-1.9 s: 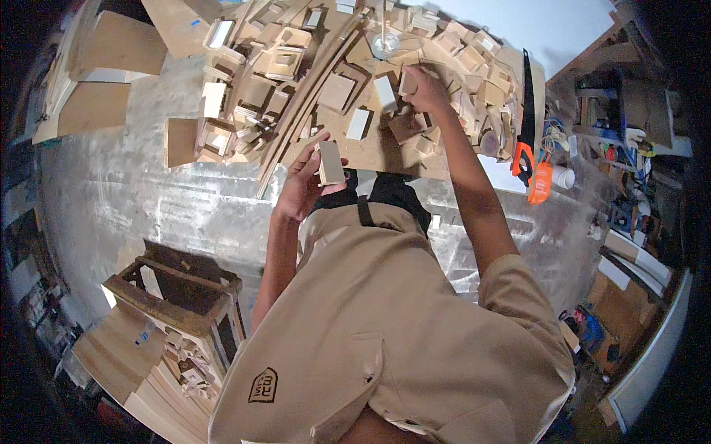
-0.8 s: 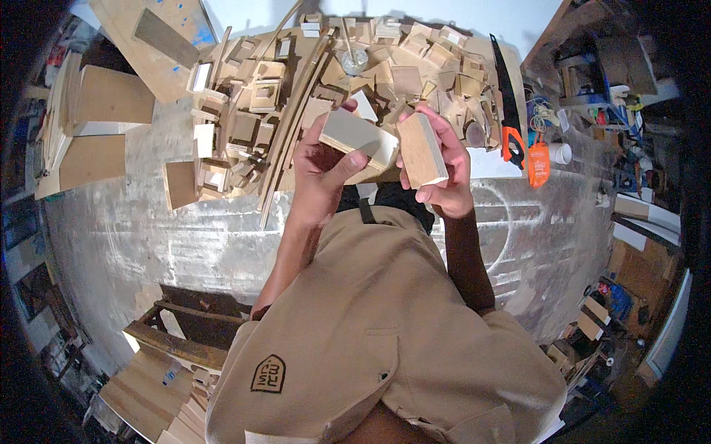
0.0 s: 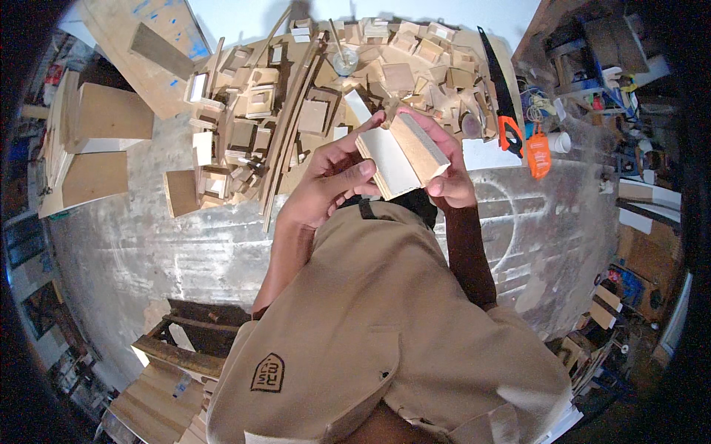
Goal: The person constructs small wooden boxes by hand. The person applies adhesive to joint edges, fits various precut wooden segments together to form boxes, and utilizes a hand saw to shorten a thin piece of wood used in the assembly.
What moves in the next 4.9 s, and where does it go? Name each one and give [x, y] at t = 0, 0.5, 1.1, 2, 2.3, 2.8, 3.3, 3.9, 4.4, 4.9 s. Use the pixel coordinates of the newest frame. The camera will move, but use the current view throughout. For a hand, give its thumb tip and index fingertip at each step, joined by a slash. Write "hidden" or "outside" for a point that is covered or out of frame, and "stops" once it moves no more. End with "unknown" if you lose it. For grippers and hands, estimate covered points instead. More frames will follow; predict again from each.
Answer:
white-faced plywood block: [387, 162] [389, 147] [393, 133] [392, 119] [397, 125] [394, 121] [389, 130] [383, 133] [379, 136] [408, 139]
plain tan plywood block: [420, 147] [420, 133] [424, 120] [428, 113] [435, 121] [431, 118] [431, 123] [426, 126] [412, 121] [422, 112]
left hand: [375, 163]/[379, 122] [368, 143]/[385, 126] [377, 126]/[383, 102] [400, 159]/[374, 83] [407, 175]/[389, 85] [408, 172]/[385, 83] [414, 183]/[387, 80] [399, 195]/[377, 80] [404, 180]/[379, 86] [401, 168]/[405, 108]
right hand: [430, 189]/[401, 111] [423, 179]/[409, 102] [423, 161]/[415, 91] [416, 165]/[423, 81] [421, 180]/[428, 80] [420, 172]/[427, 78] [418, 171]/[431, 113] [422, 176]/[429, 116] [421, 176]/[423, 115] [403, 160]/[421, 115]

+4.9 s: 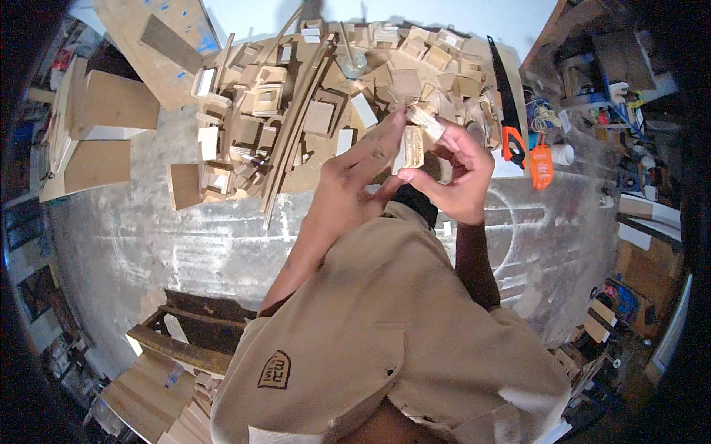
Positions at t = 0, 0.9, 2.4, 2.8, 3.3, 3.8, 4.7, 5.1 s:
white-faced plywood block: [410, 149] [385, 154] [377, 148] [367, 168] stops
plain tan plywood block: [425, 122] [417, 154] [394, 151] [380, 166] [379, 168] [380, 163] [372, 169] [382, 171]
left hand: [402, 176]/[409, 118] [393, 165]/[392, 130] [385, 149]/[375, 133] [374, 166]/[366, 158] [371, 164]/[365, 159] [363, 156]/[366, 158] [361, 170]/[359, 161] [370, 176]/[360, 149]
right hand: [405, 168]/[425, 125] [412, 179]/[422, 136] [395, 158]/[398, 133] [380, 190]/[383, 149] [379, 189]/[381, 153] [375, 181]/[381, 153] [373, 189]/[377, 156] [377, 188]/[389, 156]

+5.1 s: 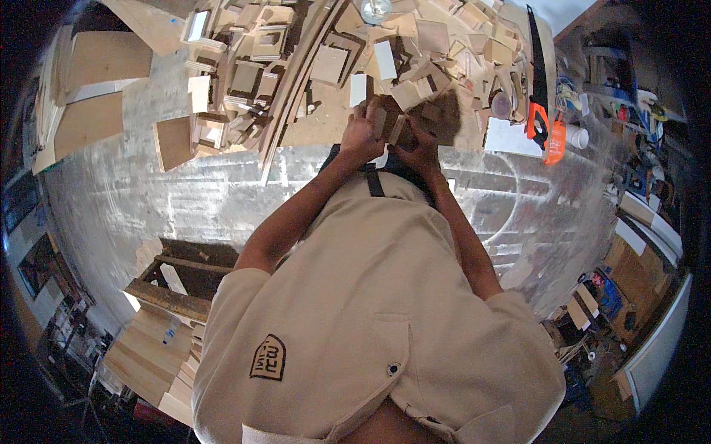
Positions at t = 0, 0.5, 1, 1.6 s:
white-faced plywood block: [379, 122] [378, 120] [339, 124] [388, 109]
plain tan plywood block: [397, 130] [420, 128] [426, 120] [426, 129]
left hand: [382, 133]/[374, 103] [383, 143]/[378, 103] [349, 133]/[334, 104] [424, 122]/[427, 115]
right hand: [390, 148]/[406, 114] [429, 151]/[417, 116] [440, 150]/[429, 99] [444, 163]/[441, 103]

